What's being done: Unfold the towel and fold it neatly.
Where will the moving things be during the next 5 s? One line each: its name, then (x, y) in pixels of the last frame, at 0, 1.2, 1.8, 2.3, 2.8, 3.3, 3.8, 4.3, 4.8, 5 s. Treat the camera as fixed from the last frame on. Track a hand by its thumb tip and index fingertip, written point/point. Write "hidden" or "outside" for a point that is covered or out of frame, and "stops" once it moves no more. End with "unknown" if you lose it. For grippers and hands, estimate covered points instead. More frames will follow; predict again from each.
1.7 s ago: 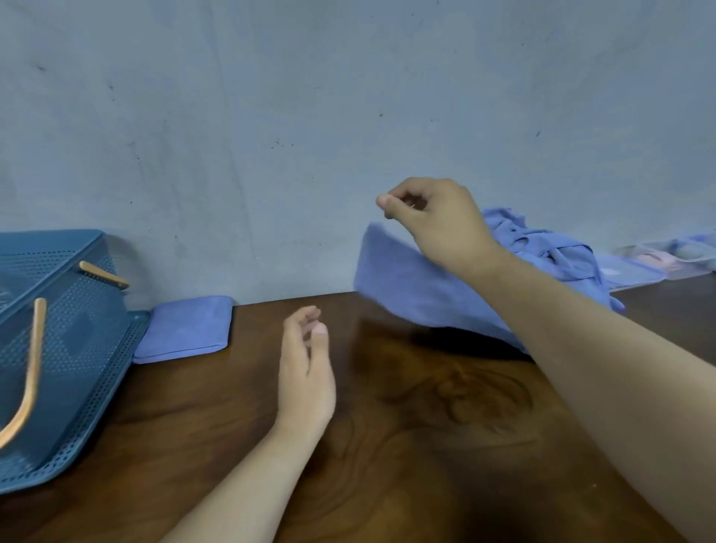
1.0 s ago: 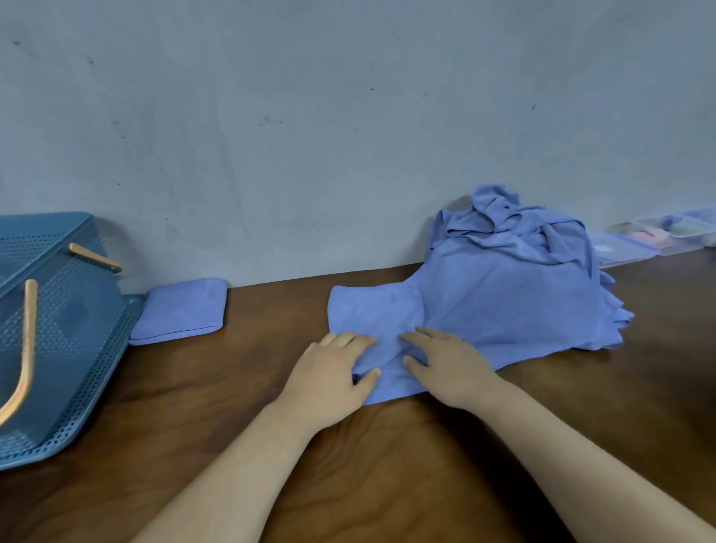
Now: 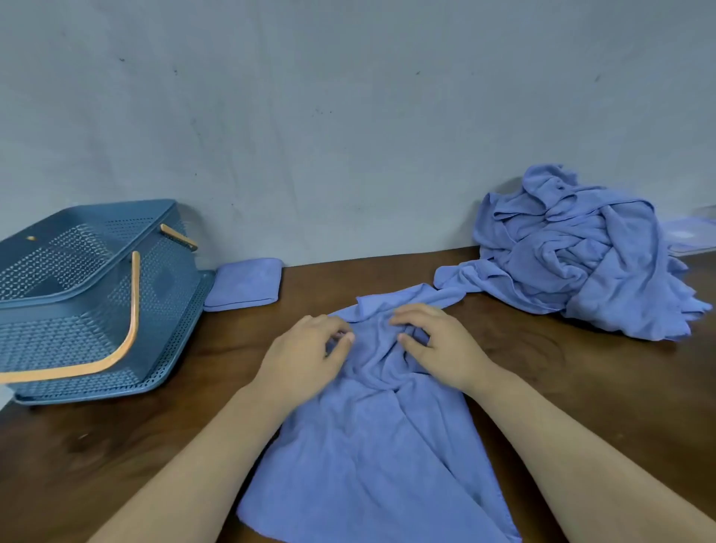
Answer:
blue towel: (378, 416) (370, 399) (374, 398) (378, 400) (375, 405) (386, 373) (387, 362) (381, 371) (366, 376) (368, 383)
left hand: (348, 336)/(347, 343) (315, 304)/(313, 298) (329, 313)/(331, 305) (331, 313)/(326, 292) (315, 307)/(310, 290) (342, 291)/(323, 271) (310, 266)/(316, 276) (301, 353)/(311, 348) (303, 362)/(304, 359) (293, 386)/(315, 373)
right hand: (402, 337)/(393, 323) (444, 284)/(452, 271) (419, 283)/(431, 287) (426, 279)/(422, 257) (387, 308)/(401, 285) (385, 282)/(396, 261) (414, 256)/(409, 252) (391, 361)/(386, 344) (374, 429)/(381, 426) (410, 417)/(390, 423)

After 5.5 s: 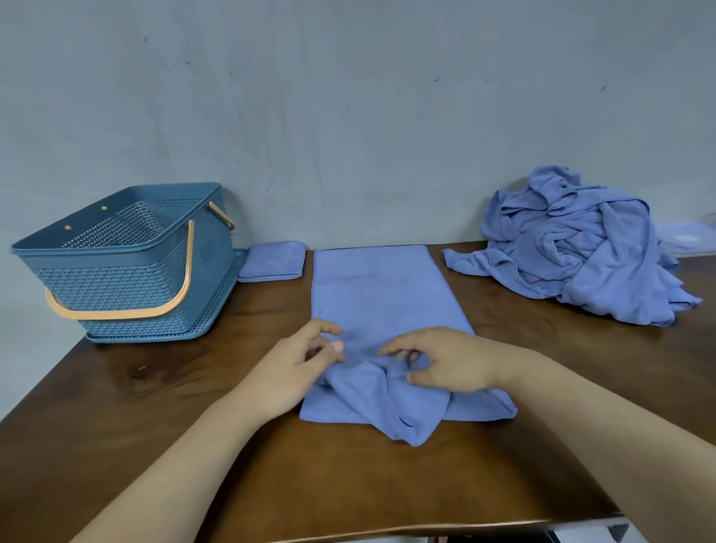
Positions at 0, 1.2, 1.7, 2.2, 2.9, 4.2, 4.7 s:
blue towel: (386, 336) (403, 339) (392, 341) (398, 366) (401, 391) (399, 396) (399, 399)
left hand: (341, 345)/(348, 338) (330, 343)/(320, 338) (319, 332)/(330, 333) (385, 404)/(381, 355) (307, 374)/(306, 376) (377, 374)/(371, 337) (321, 316)/(323, 306)
right hand: (408, 375)/(384, 355) (485, 305)/(473, 328) (457, 320)/(450, 298) (419, 385)/(409, 345) (488, 370)/(487, 369) (418, 355)/(405, 328) (437, 321)/(428, 309)

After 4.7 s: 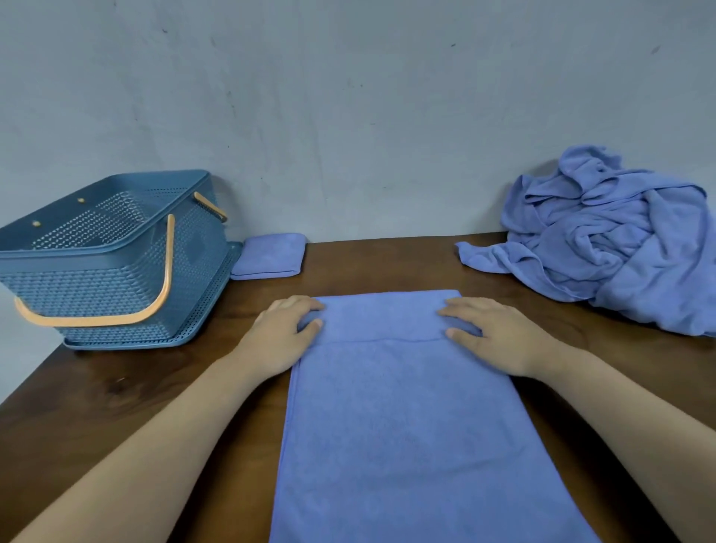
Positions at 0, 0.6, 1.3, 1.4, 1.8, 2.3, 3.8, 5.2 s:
blue towel: (405, 416) (406, 420) (405, 398) (403, 399) (402, 409) (401, 399) (397, 396) (388, 358)
left hand: (318, 321)/(322, 308) (312, 356)/(303, 352) (287, 290)/(286, 291) (289, 294)/(300, 295) (308, 321)/(318, 310) (306, 310)/(312, 301) (361, 330)/(341, 295) (366, 437)/(347, 348)
right hand: (450, 329)/(440, 312) (484, 343)/(490, 342) (497, 272)/(481, 278) (484, 273)/(465, 278) (455, 312)/(446, 299) (458, 297)/(442, 289) (410, 323)/(413, 289) (448, 416)/(445, 352)

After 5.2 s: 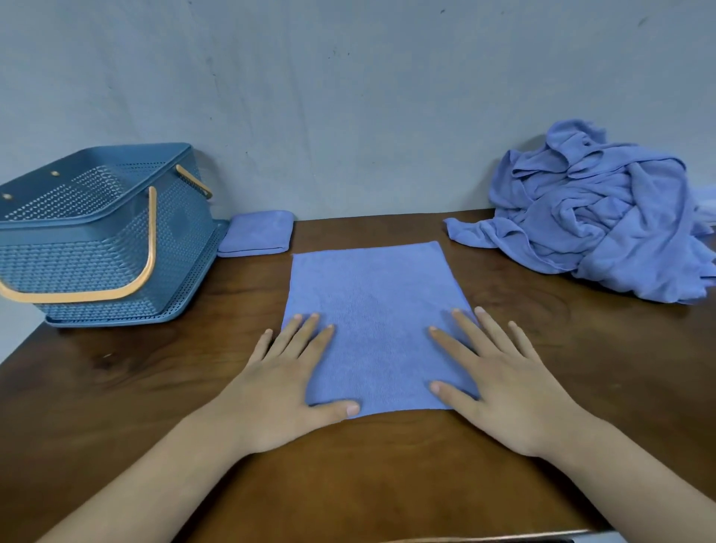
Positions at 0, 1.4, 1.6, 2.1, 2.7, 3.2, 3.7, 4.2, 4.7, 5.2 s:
blue towel: (378, 327) (379, 320) (381, 323) (379, 320) (376, 274) (374, 297) (376, 307) (377, 308) (378, 304) (378, 302)
left hand: (357, 402)/(337, 319) (383, 404)/(377, 393) (317, 410)/(323, 403) (273, 382)/(283, 367) (286, 228)/(288, 224) (304, 275)/(297, 249) (299, 281)/(306, 272) (300, 281)/(303, 265) (299, 269)/(302, 257) (369, 322)/(358, 277)
right hand: (436, 379)/(433, 320) (437, 401)/(428, 389) (480, 396)/(462, 382) (500, 365)/(483, 351) (444, 218)/(439, 212) (434, 266)/(435, 244) (450, 274)/(438, 265) (449, 274)/(440, 266) (447, 264)/(437, 245) (379, 314)/(379, 271)

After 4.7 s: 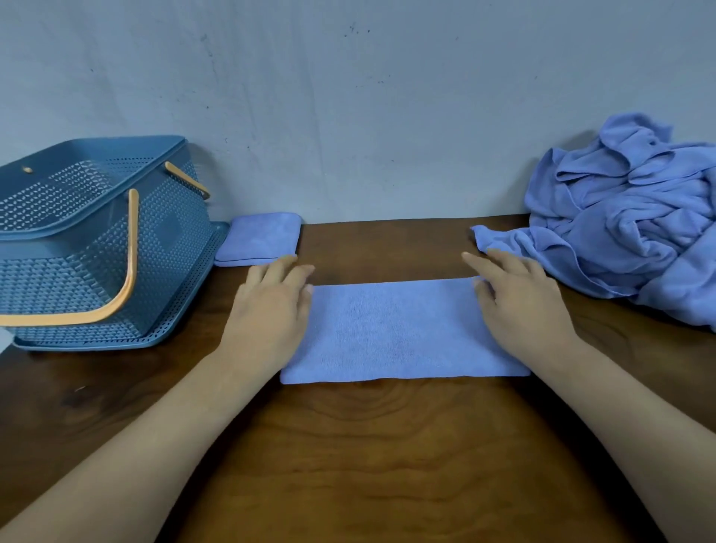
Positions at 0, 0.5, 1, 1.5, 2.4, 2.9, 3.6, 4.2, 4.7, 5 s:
blue towel: (397, 330) (398, 331) (405, 330) (408, 330) (407, 327) (407, 324) (411, 325) (345, 339) (336, 337) (343, 335)
left hand: (306, 288)/(309, 271) (388, 357)/(375, 298) (413, 346)/(392, 286) (421, 363)/(402, 289) (414, 359)/(406, 293) (408, 354)/(403, 294) (379, 318)/(378, 281) (295, 336)/(297, 309) (284, 331)/(290, 301) (280, 315)/(293, 295)
right hand: (480, 284)/(468, 260) (401, 348)/(400, 291) (443, 356)/(436, 290) (461, 298)/(472, 294) (477, 302)/(465, 286) (485, 302)/(466, 282) (463, 292)/(467, 257) (353, 317)/(334, 264) (292, 329)/(291, 286) (369, 286)/(350, 274)

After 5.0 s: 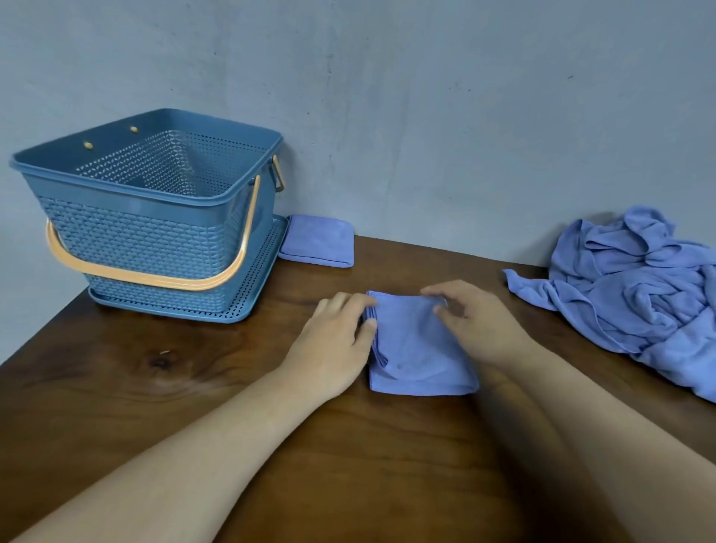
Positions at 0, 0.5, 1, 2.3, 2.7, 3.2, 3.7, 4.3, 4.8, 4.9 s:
blue towel: (416, 345) (413, 345) (420, 346) (389, 285) (333, 232) (327, 230) (329, 222) (331, 229) stops
left hand: (368, 317)/(376, 301) (387, 350)/(389, 315) (397, 327)/(397, 298) (349, 262)/(360, 250) (301, 220)/(304, 208) (286, 233)/(294, 219) (332, 247)/(337, 237) (413, 296)/(413, 286) (526, 323)/(524, 315) (522, 334)/(522, 325)
right hand: (441, 306)/(424, 292) (407, 370)/(401, 310) (408, 368)/(406, 305) (419, 271)/(412, 254) (342, 234)/(345, 217) (344, 231)/(344, 216) (361, 239)/(360, 224) (459, 309)/(454, 292) (625, 299)/(622, 284) (654, 284)/(651, 266)

